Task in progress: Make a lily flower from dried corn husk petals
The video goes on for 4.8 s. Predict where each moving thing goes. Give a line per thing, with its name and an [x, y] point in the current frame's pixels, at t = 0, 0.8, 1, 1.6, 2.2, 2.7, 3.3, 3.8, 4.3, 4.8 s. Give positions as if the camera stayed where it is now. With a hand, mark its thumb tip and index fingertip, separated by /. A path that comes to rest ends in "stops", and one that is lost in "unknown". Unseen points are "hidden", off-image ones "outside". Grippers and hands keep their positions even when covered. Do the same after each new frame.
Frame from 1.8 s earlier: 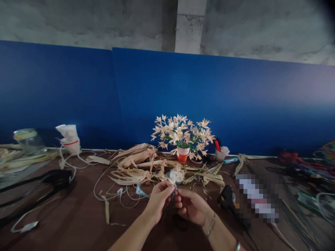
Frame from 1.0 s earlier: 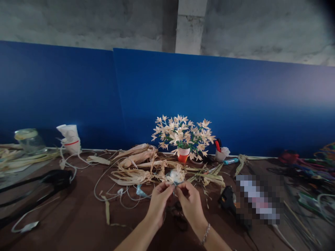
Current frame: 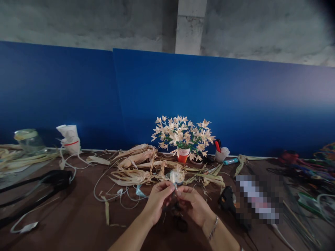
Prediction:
thin stem with corn husk tip: [175, 190] [174, 188] [175, 189] [176, 190] [176, 190] [175, 188] [175, 189] [174, 191] [173, 200] [178, 192]
light blue ribbon: [141, 192] [141, 193] [140, 193] [141, 193] [141, 194] [140, 194] [140, 194] [138, 195] [137, 195] [138, 199]
left hand: [174, 186]/[172, 190] [174, 184]/[172, 192] [175, 185]/[173, 192] [177, 188]/[175, 193] [176, 186]/[175, 189] [176, 186]/[176, 189] [175, 185]/[176, 192] [175, 191]/[171, 195] [173, 195]/[172, 200] [180, 191]/[179, 191]
right hand: [177, 194]/[179, 195] [176, 190]/[176, 193] [178, 189]/[177, 194] [179, 193]/[178, 195] [179, 192]/[179, 194] [177, 187]/[178, 192] [180, 189]/[177, 193] [185, 192]/[175, 187] [182, 198]/[176, 200] [184, 194]/[181, 194]

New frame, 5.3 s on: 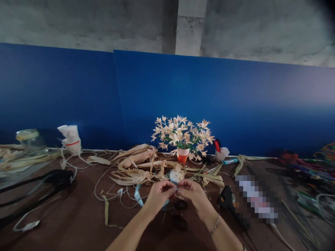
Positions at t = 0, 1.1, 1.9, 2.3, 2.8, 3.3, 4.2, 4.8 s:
left hand: [178, 189]/[177, 189] [176, 191]/[176, 191] [176, 190]/[177, 189] [177, 191]/[177, 192] [175, 189]/[174, 193] [177, 191]/[176, 193] [168, 181]/[166, 189] [175, 187]/[172, 192]
right hand: [178, 190]/[179, 187] [179, 193]/[177, 198] [180, 193]/[177, 193] [178, 195]/[178, 196] [179, 195]/[177, 194] [178, 195]/[178, 199] [180, 195]/[178, 183] [180, 194]/[177, 190]

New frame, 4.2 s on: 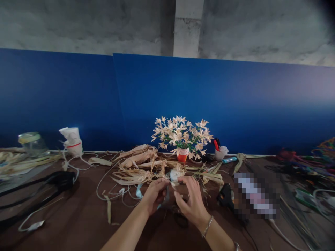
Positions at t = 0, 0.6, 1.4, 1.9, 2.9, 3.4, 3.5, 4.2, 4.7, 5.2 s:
thin stem with corn husk tip: [174, 185] [177, 190] [179, 195] [176, 188] [178, 190] [178, 189] [178, 189] [178, 194] stops
left hand: [169, 180]/[167, 187] [176, 185]/[173, 190] [177, 187]/[177, 190] [174, 184]/[173, 188] [177, 187]/[177, 190] [177, 185]/[176, 187] [176, 185]/[175, 188] [176, 188]/[176, 190] [176, 187]/[174, 193] [176, 189]/[176, 189]
right hand: [180, 192]/[178, 181] [180, 192]/[177, 188] [177, 191]/[176, 194] [179, 191]/[177, 189] [181, 189]/[178, 191] [181, 189]/[179, 191] [181, 188]/[179, 190] [179, 193]/[177, 196] [179, 194]/[177, 191] [177, 191]/[175, 197]

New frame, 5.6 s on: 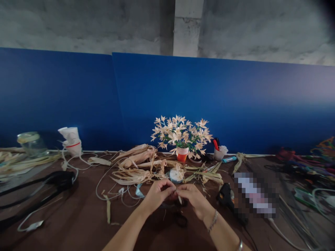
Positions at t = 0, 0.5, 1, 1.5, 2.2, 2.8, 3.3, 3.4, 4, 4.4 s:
thin stem with corn husk tip: [179, 197] [178, 196] [175, 190] [179, 189] [176, 189] [177, 193] [174, 200] [174, 200] [173, 194] [172, 193]
left hand: [177, 188]/[176, 191] [175, 186]/[175, 191] [175, 186]/[174, 191] [178, 187]/[175, 191] [174, 186]/[176, 189] [175, 186]/[173, 191] [173, 194]/[173, 195] [175, 193]/[174, 195] [175, 186]/[175, 190] [175, 186]/[175, 189]
right hand: [176, 191]/[175, 197] [176, 191]/[174, 195] [178, 191]/[177, 192] [181, 187]/[180, 190] [179, 186]/[178, 191] [181, 186]/[175, 180] [175, 189]/[174, 192] [175, 188]/[175, 192] [177, 184]/[177, 187] [180, 185]/[178, 186]

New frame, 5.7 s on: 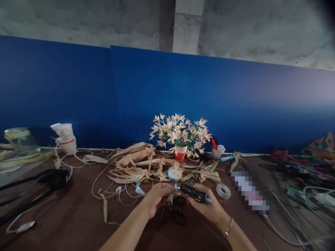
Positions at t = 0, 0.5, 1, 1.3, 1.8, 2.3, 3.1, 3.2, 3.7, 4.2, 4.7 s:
black hot glue gun: [194, 193] [193, 194] [193, 193] [193, 194] [195, 194] [204, 202] [225, 192] stops
light blue ribbon: [140, 190] [140, 190] [140, 189] [140, 189] [140, 189] [138, 191] [141, 190] [141, 189] [144, 188] [147, 188] [147, 188]
right hand: [191, 197]/[193, 192] [188, 197]/[191, 197] [189, 197]/[192, 198] [191, 197]/[193, 199] [192, 198]/[192, 198] [206, 208]/[202, 200] [178, 196]/[172, 179] [175, 193]/[172, 187] [176, 191]/[179, 196] stops

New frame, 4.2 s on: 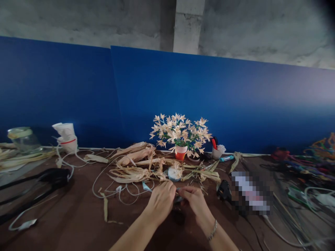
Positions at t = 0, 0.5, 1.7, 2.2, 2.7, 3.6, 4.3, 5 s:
right hand: [178, 190]/[177, 196] [178, 189]/[177, 195] [178, 191]/[174, 190] [177, 188]/[174, 188] [180, 188]/[177, 190] stops

